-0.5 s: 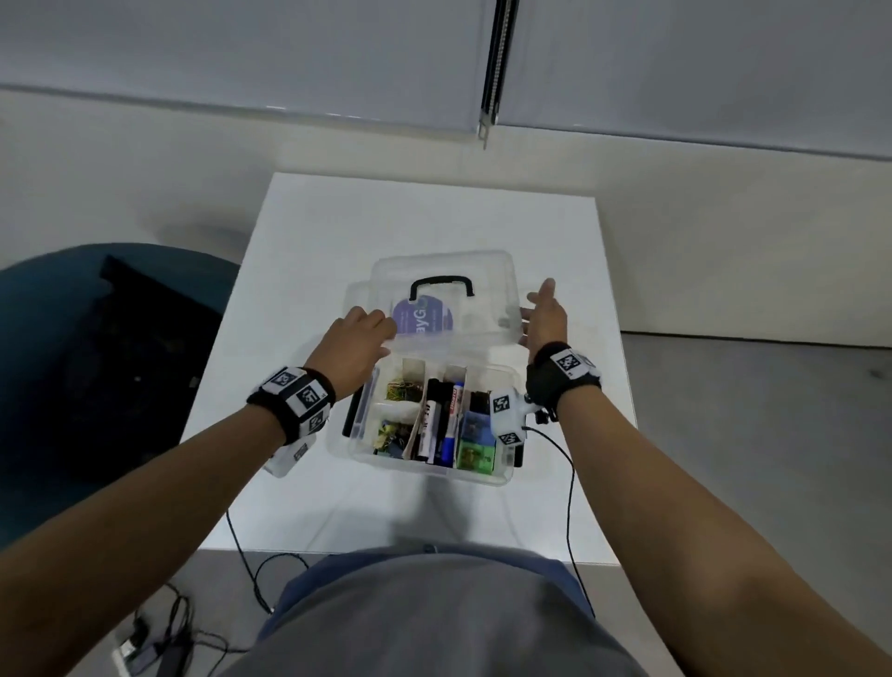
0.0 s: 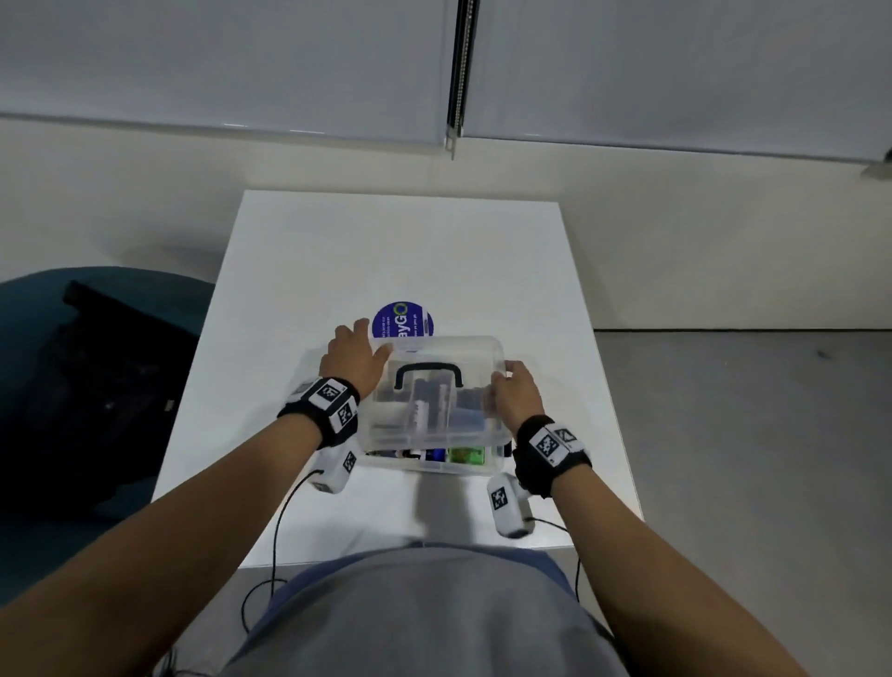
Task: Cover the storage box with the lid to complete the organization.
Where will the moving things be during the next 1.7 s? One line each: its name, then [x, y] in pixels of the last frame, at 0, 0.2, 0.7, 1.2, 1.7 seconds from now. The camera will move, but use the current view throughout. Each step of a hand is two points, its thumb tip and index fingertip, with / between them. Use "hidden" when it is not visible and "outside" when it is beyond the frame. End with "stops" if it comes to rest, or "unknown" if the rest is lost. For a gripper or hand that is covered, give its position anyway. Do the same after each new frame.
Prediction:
clear plastic lid with black handle: [431, 389] [429, 407] [428, 381] [428, 364] [431, 360]
clear storage box with stationery: [431, 426] [431, 426] [428, 397] [430, 381] [432, 378]
left hand: [388, 345]/[367, 327] [391, 359]/[380, 353] [383, 343]/[363, 341] [380, 359]/[339, 350] [398, 356]/[359, 342]
right hand: [497, 375]/[494, 370] [499, 402]/[509, 390] [494, 373]/[519, 356] [483, 355]/[499, 356] [475, 350]/[506, 345]

